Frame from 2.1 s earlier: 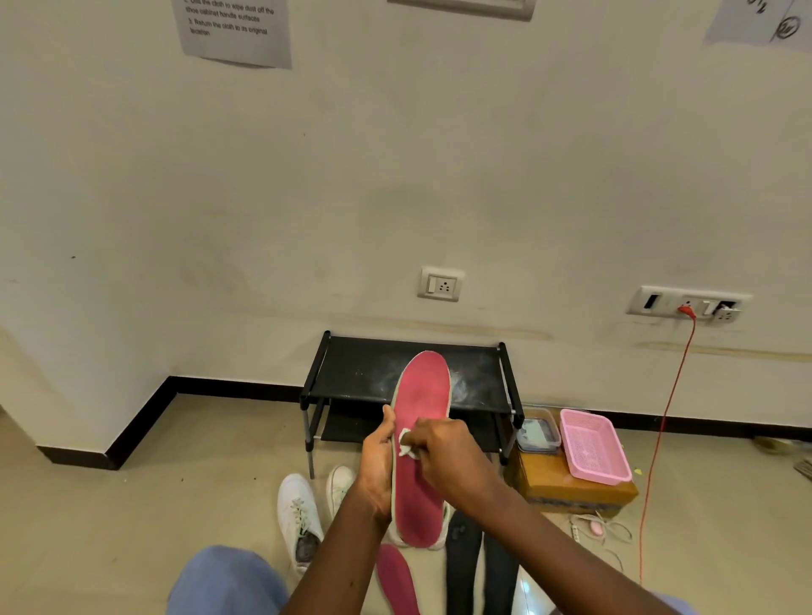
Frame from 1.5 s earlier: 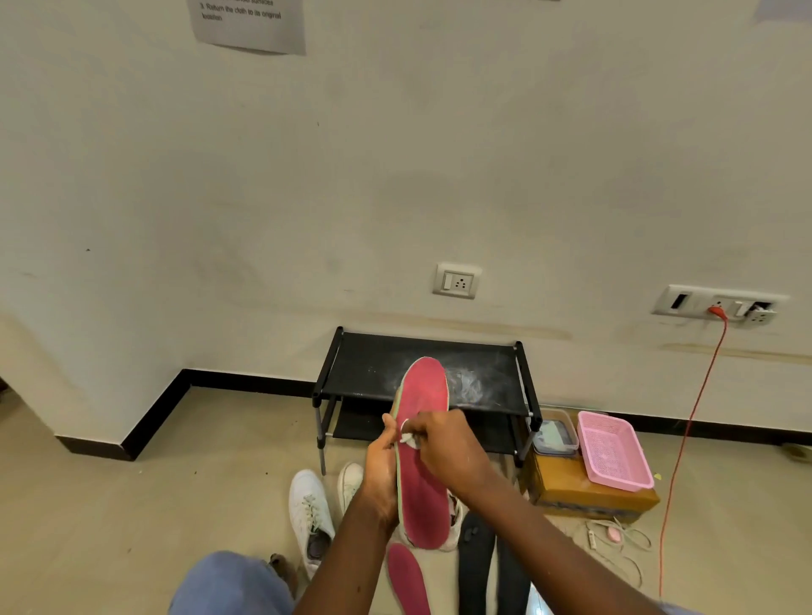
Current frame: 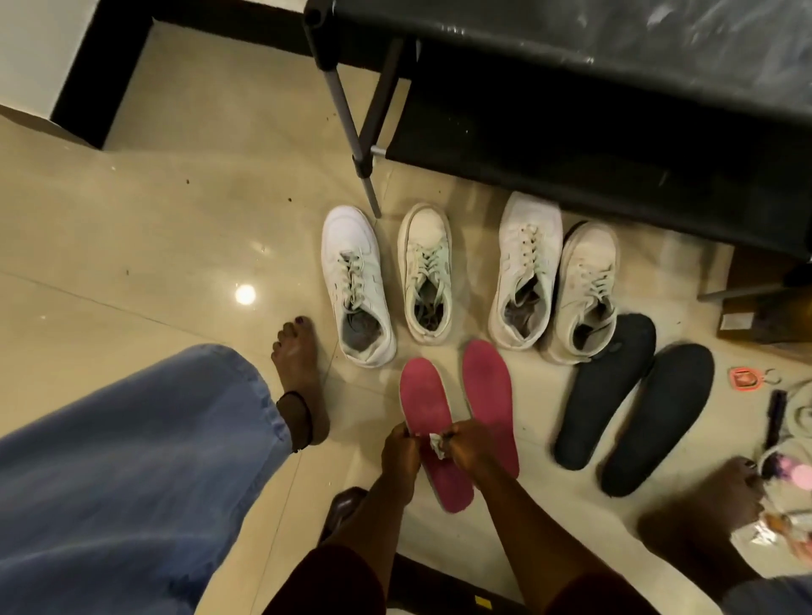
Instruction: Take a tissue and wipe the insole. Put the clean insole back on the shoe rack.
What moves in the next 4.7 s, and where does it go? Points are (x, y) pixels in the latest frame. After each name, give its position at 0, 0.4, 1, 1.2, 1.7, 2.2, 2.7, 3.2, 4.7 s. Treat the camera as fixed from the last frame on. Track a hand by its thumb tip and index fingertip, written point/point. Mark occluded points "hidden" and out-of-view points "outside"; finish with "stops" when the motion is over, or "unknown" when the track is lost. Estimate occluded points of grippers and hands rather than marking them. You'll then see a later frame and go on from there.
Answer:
pink insole: (434, 429) (446, 433) (465, 440) (551, 419) (551, 419) (551, 419) (551, 419) (551, 419) (462, 181)
pink insole: (490, 403) (490, 403) (490, 403) (490, 403) (490, 403) (490, 403) (490, 403) (490, 403) (536, 210)
crumpled white tissue: (439, 444) (432, 435) (513, 465) (591, 472) outside outside stops
right hand: (441, 438)/(442, 441) (435, 433)/(433, 433) (512, 469)/(509, 455) (595, 483)/(588, 463) outside outside outside (591, 420)/(583, 402) (542, 222)/(551, 203)

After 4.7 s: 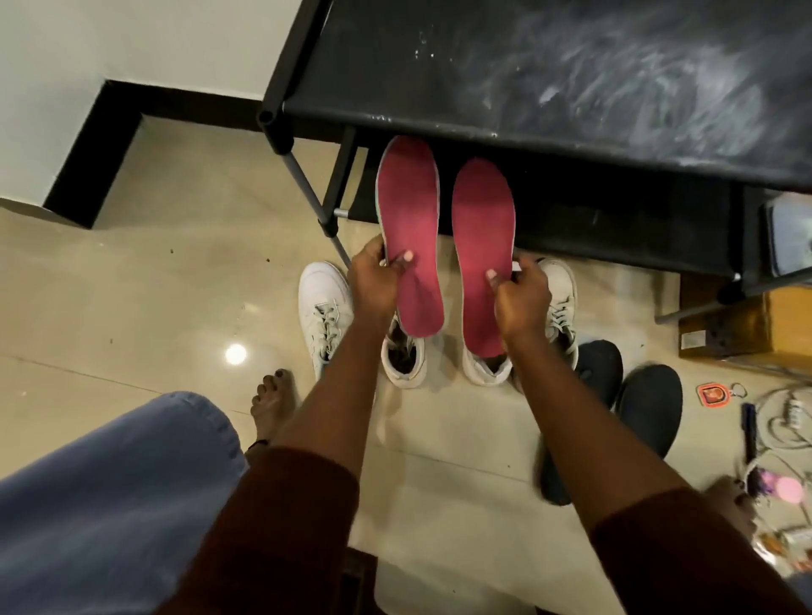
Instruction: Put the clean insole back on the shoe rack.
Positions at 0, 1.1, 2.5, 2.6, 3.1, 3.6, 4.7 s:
pink insole: (411, 235) (424, 195) stops
pink insole: (485, 254) (471, 205) stops
black insole: hidden hidden (592, 422) (594, 412) (580, 248) (581, 229) (582, 224)
black insole: (650, 411) (650, 411) (644, 444) (651, 435) (647, 277) (637, 249) (648, 241)
white sneaker: (487, 368) (487, 368) (487, 368) (487, 368) (487, 368) (487, 368) (495, 312)
left hand: (409, 248)/(401, 235) (523, 293)/(522, 277) (561, 455)/(559, 432) (562, 445)/(558, 420) (549, 255)/(541, 233) (546, 209)/(538, 198) (368, 400)/(347, 377)
right hand: (490, 264)/(497, 247) (575, 319)/(568, 306) (662, 490)/(650, 478) (665, 477)/(656, 464) (680, 289)/(676, 281) (676, 232)/(676, 230) (470, 381)/(494, 358)

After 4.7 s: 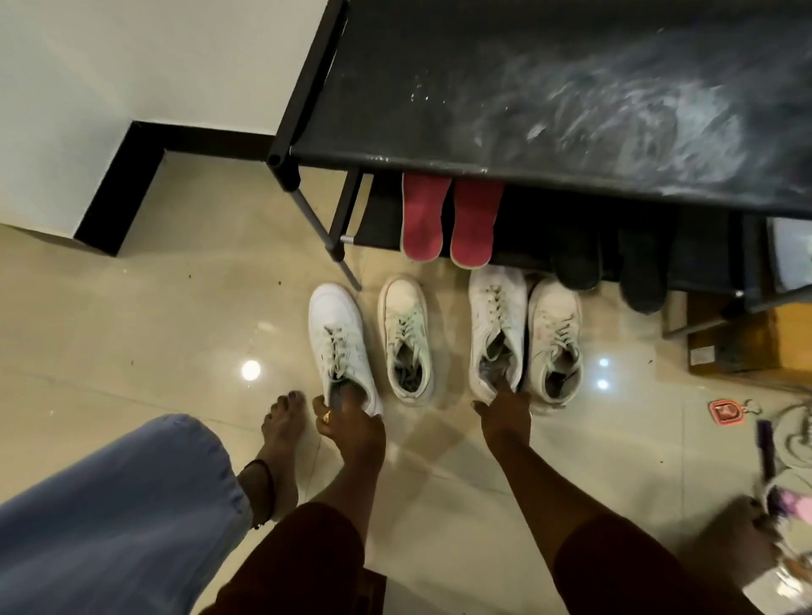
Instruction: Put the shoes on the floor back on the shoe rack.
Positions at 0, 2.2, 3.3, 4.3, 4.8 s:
white sneaker: (341, 349) (365, 67) (369, 87) stops
white sneaker: (497, 332) (491, 57) (481, 84) stops
cream sneaker with pink heel: (406, 339) (406, 339) (406, 339) (419, 356) (473, 409)
cream sneaker with pink heel: (556, 344) (556, 344) (556, 344) (548, 359) (575, 447)
left hand: (375, 421)/(355, 397) (382, 124)/(336, 56) (428, 386)/(408, 335) (438, 412)/(426, 409) (513, 527)/(505, 528)
right hand: (475, 401)/(499, 377) (475, 107)/(491, 102) (493, 370)/(533, 322) (532, 412)/(540, 416) (548, 575)/(570, 470)

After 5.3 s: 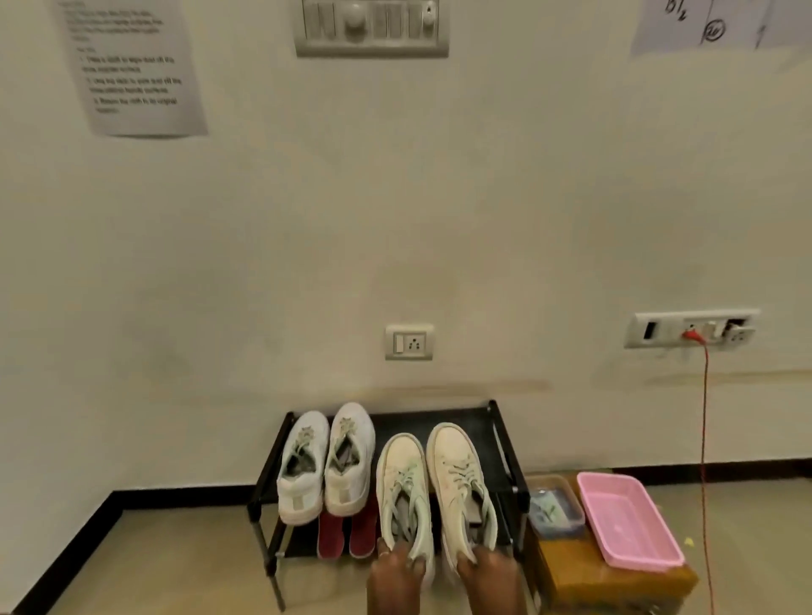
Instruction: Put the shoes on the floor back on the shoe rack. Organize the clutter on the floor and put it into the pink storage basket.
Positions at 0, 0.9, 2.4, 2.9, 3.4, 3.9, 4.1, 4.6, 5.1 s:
cream sneaker with pink heel: (403, 501) (402, 444) (424, 458) stops
cream sneaker with pink heel: (462, 492) (444, 443) (442, 450) stops
off-white shoelace: outside outside outside outside outside outside outside outside (557, 609)
left hand: (428, 552)/(426, 552) (415, 474)/(407, 454) outside outside outside outside outside (558, 602)/(565, 599) (544, 590)/(551, 591)
right hand: (473, 532)/(457, 543) (435, 458)/(439, 454) outside outside outside outside outside outside (563, 607)/(556, 608)

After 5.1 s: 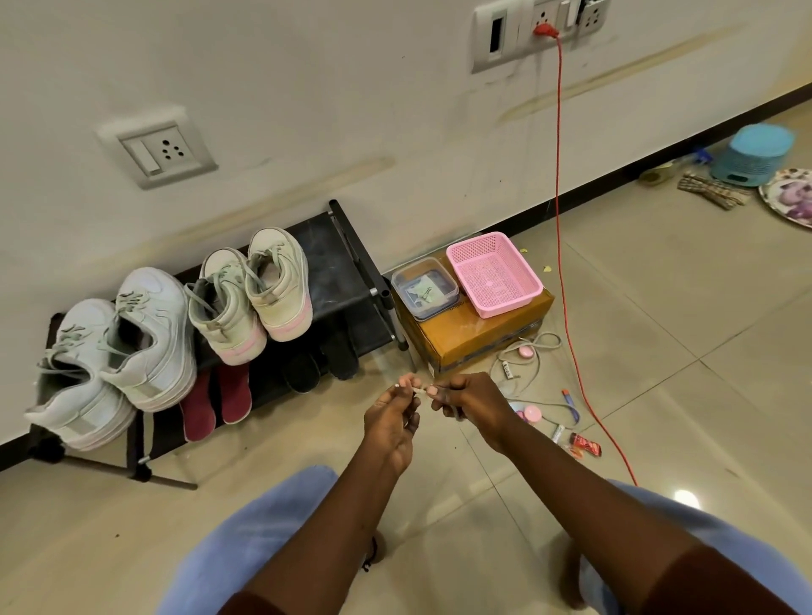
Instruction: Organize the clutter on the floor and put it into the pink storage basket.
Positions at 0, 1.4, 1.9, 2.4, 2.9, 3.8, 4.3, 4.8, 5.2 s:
off-white shoelace: (429, 391) (425, 379) (435, 368) (433, 374) (430, 372) (441, 369) (433, 363) (449, 385) (427, 367)
left hand: (411, 382)/(418, 380) (388, 384)/(383, 404) (383, 372)/(381, 364) (419, 373)/(417, 388) (365, 385)/(365, 403) (430, 375)/(432, 382) (372, 377)/(368, 379) (440, 374)/(445, 381) (374, 372)/(376, 379)
right hand: (430, 391)/(425, 393) (460, 366)/(454, 367) (449, 366)/(443, 359) (448, 373)/(443, 371) (496, 357)/(490, 354) (455, 368)/(448, 365) (497, 353)/(489, 348) (457, 373)/(446, 368) (483, 364)/(474, 359)

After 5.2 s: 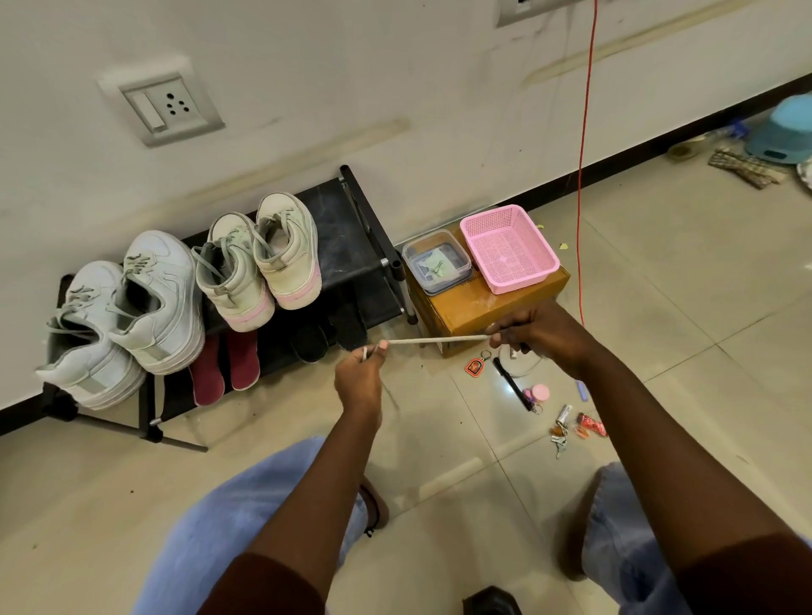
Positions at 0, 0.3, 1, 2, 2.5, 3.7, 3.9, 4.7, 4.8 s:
off-white shoelace: (438, 340) (434, 339) (449, 351) (433, 481) (447, 492) (420, 516) (422, 498) (445, 471) (438, 469)
left hand: (383, 343)/(385, 351) (381, 340)/(372, 334) (427, 347)/(436, 366) (411, 465)/(433, 447) (442, 481)/(454, 468) (340, 448)/(338, 450) (312, 446)/(306, 421) (380, 447)/(385, 454) (357, 450)/(354, 445)
right hand: (496, 339)/(487, 334) (491, 335)/(482, 330) (479, 345)/(459, 346) (453, 484)/(450, 458) (454, 487)/(450, 470) (463, 541)/(451, 547) (486, 511)/(472, 505) (497, 495)/(484, 471) (506, 492)/(492, 469)

